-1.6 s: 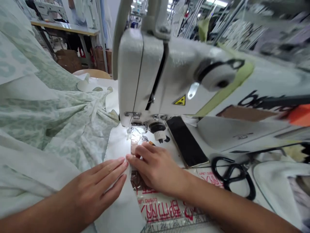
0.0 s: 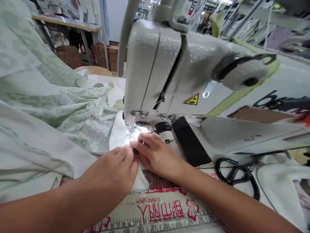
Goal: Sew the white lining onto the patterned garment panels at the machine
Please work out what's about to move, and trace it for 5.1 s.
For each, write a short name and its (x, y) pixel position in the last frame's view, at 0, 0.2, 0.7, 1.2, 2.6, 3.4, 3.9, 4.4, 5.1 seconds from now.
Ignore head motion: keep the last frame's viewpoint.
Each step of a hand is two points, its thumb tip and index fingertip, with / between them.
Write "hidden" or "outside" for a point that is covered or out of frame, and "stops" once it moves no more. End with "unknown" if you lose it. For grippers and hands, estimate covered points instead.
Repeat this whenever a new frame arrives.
pale green patterned garment with white lining: (80, 120) (84, 120) (80, 120) (74, 120) (58, 123) (62, 124) (62, 127) (80, 120) (79, 128)
left hand: (129, 172)/(136, 160) (117, 169)/(136, 167) (120, 173)/(133, 167) (131, 166)/(135, 162) (112, 176)/(117, 172) (124, 166)/(116, 163) (120, 179)/(128, 172) (116, 174)/(128, 169) (118, 178)/(130, 175)
right hand: (137, 149)/(132, 144) (139, 148)/(133, 145) (139, 155)/(134, 152) (138, 146)/(132, 144) (135, 164)/(134, 164) (132, 160)/(130, 162) (135, 164)/(134, 166) (135, 164)/(132, 165) (138, 170)/(132, 166)

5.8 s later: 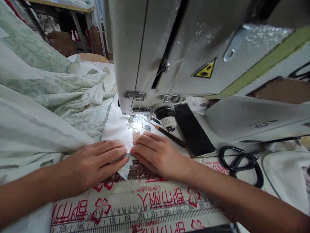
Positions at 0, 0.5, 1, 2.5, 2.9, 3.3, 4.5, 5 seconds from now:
pale green patterned garment with white lining: (75, 110) (71, 110) (78, 111) (70, 111) (79, 104) (73, 104) outside outside
left hand: (114, 164)/(129, 162) (120, 158)/(129, 155) (115, 167)/(129, 157) (118, 136)/(121, 134) (116, 135)/(120, 133) (119, 137)/(120, 136) unknown
right hand: (134, 153)/(134, 153) (138, 159)/(134, 156) (140, 158)/(136, 155) (127, 143)/(130, 138) (122, 139)/(131, 139) (124, 139)/(127, 137) (124, 174)/(123, 156) unknown

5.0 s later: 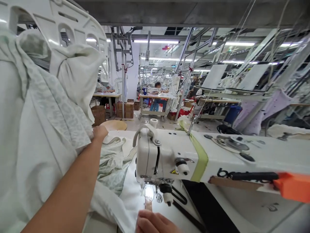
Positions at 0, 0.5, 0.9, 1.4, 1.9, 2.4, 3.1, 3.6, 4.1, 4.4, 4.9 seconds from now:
pale green patterned garment with white lining: (61, 142) (61, 147) (40, 163) (51, 184) (60, 185) (60, 188) (63, 183) (60, 185) (56, 188) stops
left hand: (111, 130)/(107, 128) (116, 127)/(112, 126) (121, 171)/(114, 181) outside outside outside outside outside outside outside outside

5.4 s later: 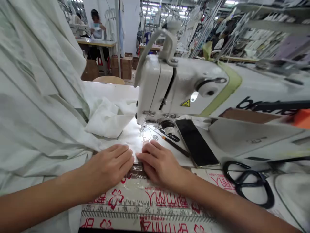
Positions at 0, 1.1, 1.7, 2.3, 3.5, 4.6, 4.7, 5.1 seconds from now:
pale green patterned garment with white lining: (70, 126) (100, 131) (100, 130) (97, 132) (96, 130) (93, 121) (93, 120) (99, 119)
right hand: (145, 160)/(137, 158) (142, 150)/(142, 152) (140, 151)/(142, 153) (142, 151)/(143, 154) (140, 151)/(140, 153) (149, 165)/(144, 158) (149, 164)/(143, 157) (151, 164)/(145, 156)

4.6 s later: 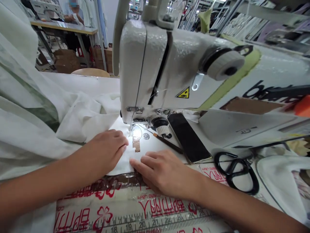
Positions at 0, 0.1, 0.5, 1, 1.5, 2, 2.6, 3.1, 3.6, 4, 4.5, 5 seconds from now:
pale green patterned garment with white lining: (61, 126) (62, 126) (68, 124) (67, 125) (60, 127) (64, 125) (66, 120) (60, 117) (68, 121) (50, 108) (58, 108) (64, 111)
left hand: (127, 149)/(129, 153) (128, 148)/(127, 151) (132, 149)/(124, 154) (128, 149)/(125, 155) (125, 165)/(134, 157) (124, 148)/(132, 141) (125, 150)/(133, 143) (125, 144)/(132, 138) (120, 149)/(130, 143) (126, 140)/(132, 137) stops
right hand: (141, 171)/(134, 164) (141, 171)/(134, 163) (143, 170)/(135, 160) (141, 167)/(136, 162) (144, 167)/(133, 159) (142, 155)/(133, 146) (143, 155)/(132, 142) (143, 150)/(132, 137) (141, 151)/(133, 142) (145, 142)/(133, 136) (143, 142)/(134, 138) (141, 144)/(133, 140)

